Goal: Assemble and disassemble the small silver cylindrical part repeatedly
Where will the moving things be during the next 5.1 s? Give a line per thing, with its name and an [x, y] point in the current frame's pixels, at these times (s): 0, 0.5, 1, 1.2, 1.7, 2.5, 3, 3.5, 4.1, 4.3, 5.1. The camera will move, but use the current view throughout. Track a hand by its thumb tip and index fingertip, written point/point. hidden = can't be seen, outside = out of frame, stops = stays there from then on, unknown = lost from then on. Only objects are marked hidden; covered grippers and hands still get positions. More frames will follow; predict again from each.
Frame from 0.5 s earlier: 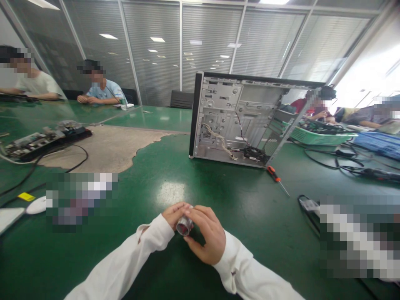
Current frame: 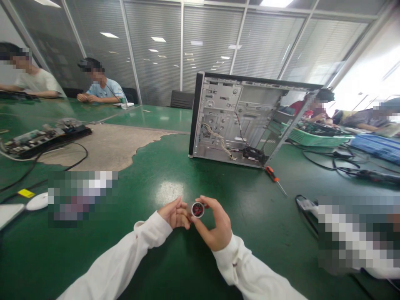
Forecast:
silver metal cylinder: [198, 209] [199, 197] [194, 208] [192, 208] [191, 206] [187, 200] [186, 199] [186, 199] [186, 199] [187, 200] [192, 207]
left hand: [183, 197]/[190, 207] [188, 210]/[188, 192] [192, 216]/[192, 199] [191, 215]/[190, 199] [189, 217]/[189, 196] [180, 212]/[182, 186] [180, 210]/[181, 188] [181, 209]/[181, 188] [180, 209]/[181, 189] [180, 209]/[181, 188] [182, 211]/[183, 190]
right hand: [197, 219]/[201, 199] [206, 199]/[209, 195] [200, 203]/[198, 199] [200, 204]/[197, 198] [193, 219]/[195, 199] [189, 206]/[192, 189] [191, 207]/[185, 199] [193, 209]/[187, 195] [214, 218]/[206, 209] [218, 221]/[210, 211] [211, 226]/[208, 206]

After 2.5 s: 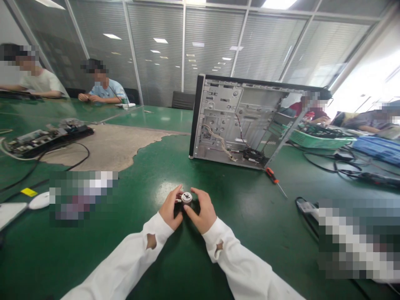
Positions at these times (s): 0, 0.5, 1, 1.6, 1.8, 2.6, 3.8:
silver metal cylinder: [187, 201] [185, 200] [186, 200] [186, 200] [187, 201] [192, 207] [192, 207]
right hand: [189, 207]/[192, 190] [191, 208]/[185, 199] [193, 210]/[186, 196] [213, 219]/[206, 210] [217, 222]/[209, 212] [211, 227]/[207, 207] unknown

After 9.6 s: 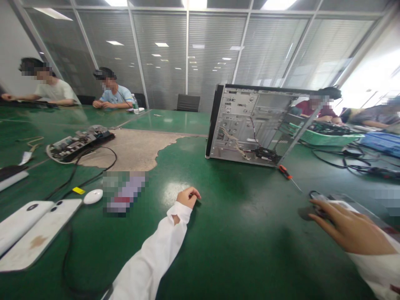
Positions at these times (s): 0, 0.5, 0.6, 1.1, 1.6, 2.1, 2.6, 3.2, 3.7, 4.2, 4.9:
silver metal cylinder: [308, 213] [217, 193] [217, 193] [220, 192] [218, 191] [218, 194] [220, 199] [229, 197] [228, 186] [229, 188] [227, 195]
left hand: [193, 198]/[199, 198] [193, 198]/[199, 196] [194, 198]/[200, 192] [222, 195]/[221, 185] [220, 195]/[219, 185] [218, 190]/[211, 186] [217, 190]/[216, 193] [217, 190]/[219, 198] [218, 194]/[217, 187] [224, 202]/[222, 183] [228, 205]/[218, 183]
right hand: [310, 218]/[309, 203] [216, 196]/[214, 179] [217, 200]/[220, 178] [227, 202]/[226, 184] [229, 203]/[229, 183] [229, 200]/[229, 186] [228, 208]/[227, 190] [231, 207]/[231, 191] [234, 190]/[236, 182] [235, 189]/[234, 189] [233, 189]/[224, 184]

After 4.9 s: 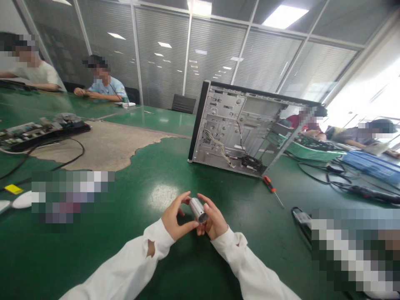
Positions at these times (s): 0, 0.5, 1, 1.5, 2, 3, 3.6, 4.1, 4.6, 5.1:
silver metal cylinder: [198, 210] [195, 211] [193, 211] [196, 204] [195, 205] [191, 212] [183, 207] [186, 202] stops
left hand: [196, 223]/[190, 194] [192, 216]/[188, 195] [191, 215]/[187, 197] [185, 204]/[183, 196] [185, 212]/[189, 197] [192, 221]/[192, 197] [185, 211]/[185, 193] stops
right hand: [205, 204]/[198, 195] [201, 210]/[201, 195] [197, 221]/[203, 197] [201, 210]/[209, 194] [202, 207]/[202, 199] [200, 212]/[196, 203] [200, 213]/[198, 202] [201, 213]/[196, 202] [189, 219]/[185, 201] [187, 218]/[184, 200]

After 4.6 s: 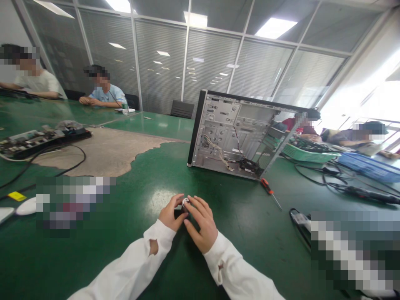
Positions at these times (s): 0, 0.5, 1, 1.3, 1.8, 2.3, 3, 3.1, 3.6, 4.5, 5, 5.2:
left hand: [185, 213]/[184, 196] [186, 213]/[184, 196] [185, 214]/[184, 196] [184, 213]/[183, 196] [178, 215]/[182, 195] [172, 215]/[180, 195] stops
right hand: [189, 222]/[185, 204] [187, 221]/[184, 203] [189, 221]/[185, 201] [203, 223]/[199, 206] [212, 233]/[206, 219] [218, 230]/[212, 222] [220, 224]/[220, 228] [221, 223]/[220, 227] [223, 219]/[219, 218] [222, 219]/[219, 220] [221, 223]/[218, 224] [220, 224]/[217, 226]

